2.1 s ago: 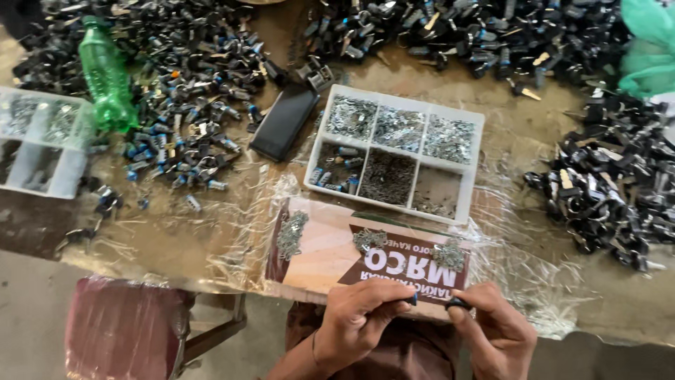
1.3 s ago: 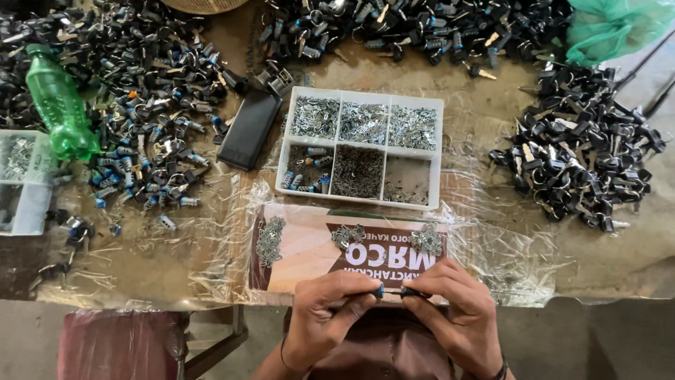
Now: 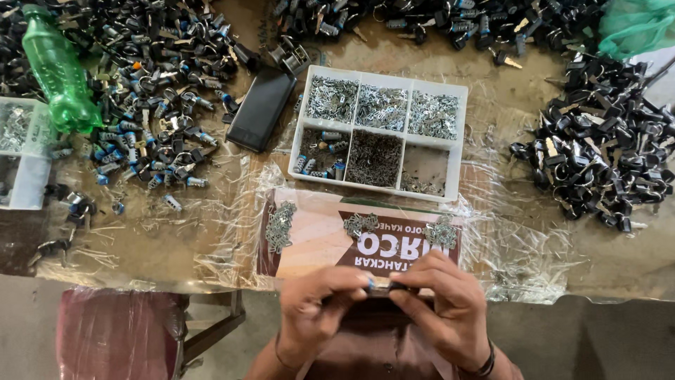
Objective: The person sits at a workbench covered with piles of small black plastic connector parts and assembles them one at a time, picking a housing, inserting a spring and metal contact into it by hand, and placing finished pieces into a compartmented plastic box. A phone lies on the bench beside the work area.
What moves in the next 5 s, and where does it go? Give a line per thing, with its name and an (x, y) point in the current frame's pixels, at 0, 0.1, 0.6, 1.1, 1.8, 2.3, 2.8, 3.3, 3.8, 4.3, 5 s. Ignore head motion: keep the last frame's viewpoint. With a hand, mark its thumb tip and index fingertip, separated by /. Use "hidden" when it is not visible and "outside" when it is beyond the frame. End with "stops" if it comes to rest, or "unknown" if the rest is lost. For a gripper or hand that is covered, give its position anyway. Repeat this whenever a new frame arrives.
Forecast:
blue-capped lock cylinder: hidden hidden hidden hidden hidden hidden (385, 214) (357, 160) (370, 160) (372, 165) (376, 167)
left hand: (362, 290)/(360, 280) (366, 291)/(367, 282) (371, 295)/(369, 278) (314, 269)/(304, 260) (328, 228)/(328, 220) (328, 143)/(338, 141) (381, 234)/(381, 194) (358, 173)/(356, 138) (371, 178)/(366, 142) (371, 182)/(364, 148) (373, 186)/(370, 151)
right hand: (396, 296)/(399, 278) (393, 295)/(394, 279) (395, 291)/(393, 274) (436, 221)/(417, 223) (438, 225)/(447, 205) (388, 247)/(393, 231) (396, 220)/(396, 217) (381, 163)/(386, 149) (392, 160)/(397, 158) (384, 168)/(386, 171) (391, 172)/(389, 178)

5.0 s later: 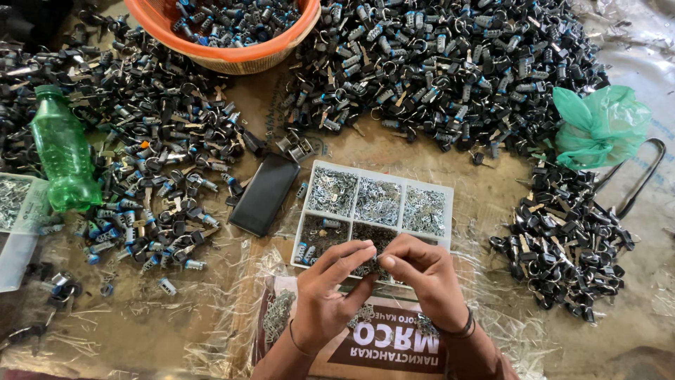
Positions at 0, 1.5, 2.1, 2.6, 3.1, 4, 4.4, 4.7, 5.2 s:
left hand: (371, 277)/(371, 249) (365, 268)/(359, 240) (364, 269)/(364, 240) (366, 270)/(374, 246) (374, 279)/(377, 251) (373, 270)/(364, 243) (373, 272)/(367, 246) (370, 268)/(367, 243) (373, 267)/(362, 242)
right hand: (387, 260)/(384, 264) (379, 243)/(385, 233) (380, 260)/(380, 255) (381, 267)/(380, 263) (386, 269)/(384, 261) (379, 258)/(377, 253) (378, 261)/(379, 254) (378, 245)/(383, 234) (383, 250)/(385, 249)

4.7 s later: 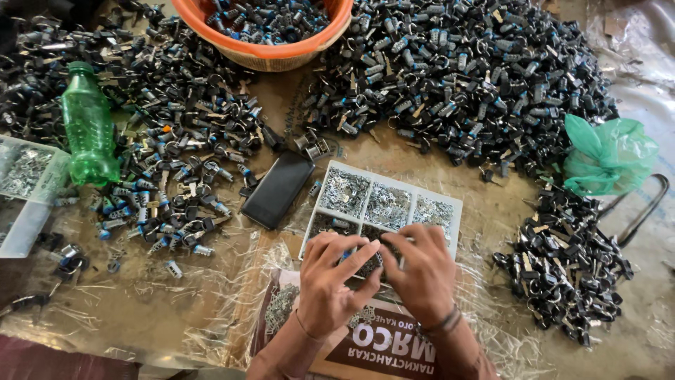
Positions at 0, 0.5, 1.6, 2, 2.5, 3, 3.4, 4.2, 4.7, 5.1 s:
left hand: (375, 269)/(375, 244) (378, 269)/(371, 242) (377, 275)/(375, 247) (377, 272)/(374, 247) (377, 275)/(376, 249) (377, 272)/(371, 246) (373, 273)/(367, 246) (373, 275)/(370, 250) (376, 270)/(371, 248) (376, 283)/(369, 257)
right hand: (383, 249)/(389, 239) (388, 253)/(390, 253) (380, 260)/(386, 254) (390, 262)/(393, 260) (387, 268)/(387, 263) (401, 251)/(403, 250) (395, 251)/(396, 250) (378, 268)/(382, 260) (379, 266)/(385, 262) (390, 270)/(385, 256)

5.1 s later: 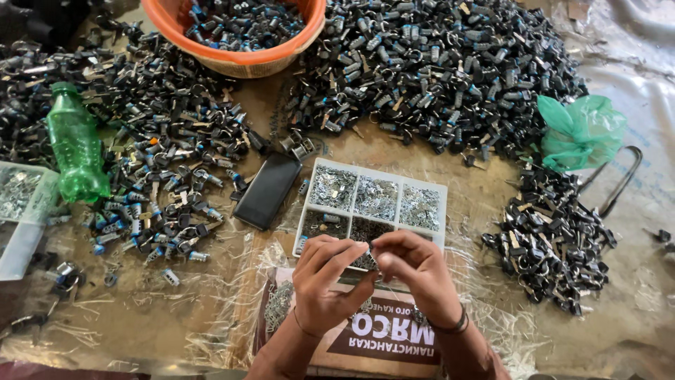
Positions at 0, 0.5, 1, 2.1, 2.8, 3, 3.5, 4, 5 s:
blue-capped lock cylinder: (371, 259) (350, 255) (350, 256) (402, 361) (233, 363) (255, 362) (340, 379) outside outside
black-headed keys: (490, 241) (487, 240) (485, 240) (468, 296) stops
left hand: (371, 272)/(361, 246) (356, 266)/(344, 241) (356, 265)/(344, 240) (400, 368)/(399, 341) (250, 369)/(219, 352) (267, 366)/(242, 346) outside/(334, 360) outside/(364, 373) outside/(365, 369)
right hand: (384, 259)/(378, 247) (445, 236)/(450, 221) (475, 248)/(482, 236) (456, 358)/(452, 337) (294, 347)/(299, 304) (304, 356)/(315, 307) (362, 379)/(367, 371) outside (397, 360)/(415, 335)

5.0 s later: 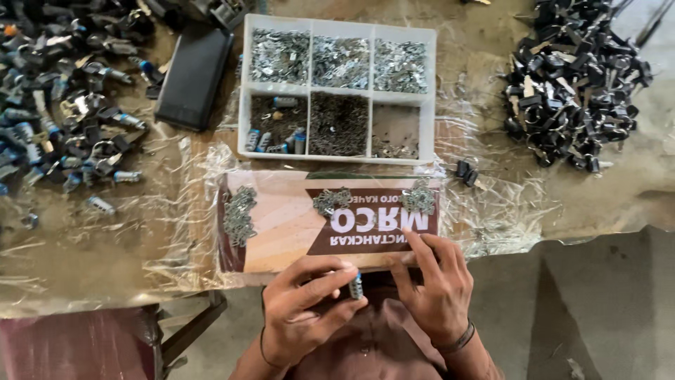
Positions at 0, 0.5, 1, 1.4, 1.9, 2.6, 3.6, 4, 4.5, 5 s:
blue-capped lock cylinder: (355, 285) (359, 277) (362, 278) (375, 284) (378, 286) (328, 277) (363, 284) (369, 285) (340, 284) (227, 285)
left hand: (360, 299)/(351, 270) (363, 292)/(356, 262) (367, 292)/(360, 262) (379, 301)/(373, 266) (381, 302)/(374, 268) (337, 297)/(321, 264) (363, 303)/(356, 268) (369, 302)/(364, 268) (345, 298)/(332, 268) (248, 296)/(211, 277)
right hand: (391, 255)/(407, 227) (381, 269)/(406, 227) (395, 272)/(400, 261) (400, 270)/(408, 263) (386, 281)/(403, 268) (366, 261)/(369, 240) (388, 292)/(395, 285) (377, 292)/(382, 282) (352, 278)/(354, 263) (277, 279)/(274, 234)

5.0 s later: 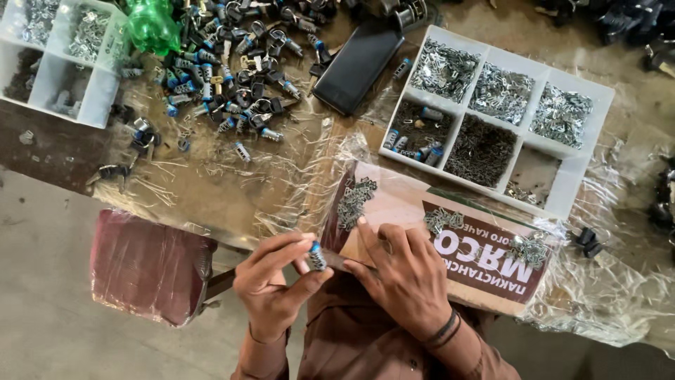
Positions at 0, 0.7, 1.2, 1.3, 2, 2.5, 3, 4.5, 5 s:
blue-capped lock cylinder: (315, 255) (410, 291) (414, 292) (413, 287) (413, 284) (427, 295) (443, 314) (436, 298) (456, 314)
left hand: (327, 272)/(307, 243) (410, 307)/(407, 273) (413, 304)/(414, 274) (414, 303)/(416, 274) (411, 302)/(412, 267) (424, 311)/(427, 278) (434, 330)/(444, 295) (434, 316)/(437, 283) (448, 335)/(457, 295)
right hand: (352, 267)/(365, 226) (428, 303)/(439, 296) (431, 301)/(435, 294) (431, 302)/(433, 290) (442, 292)/(481, 260) (438, 299)/(478, 268) (434, 341)/(440, 335) (444, 287)/(492, 258) (441, 337)/(446, 331)

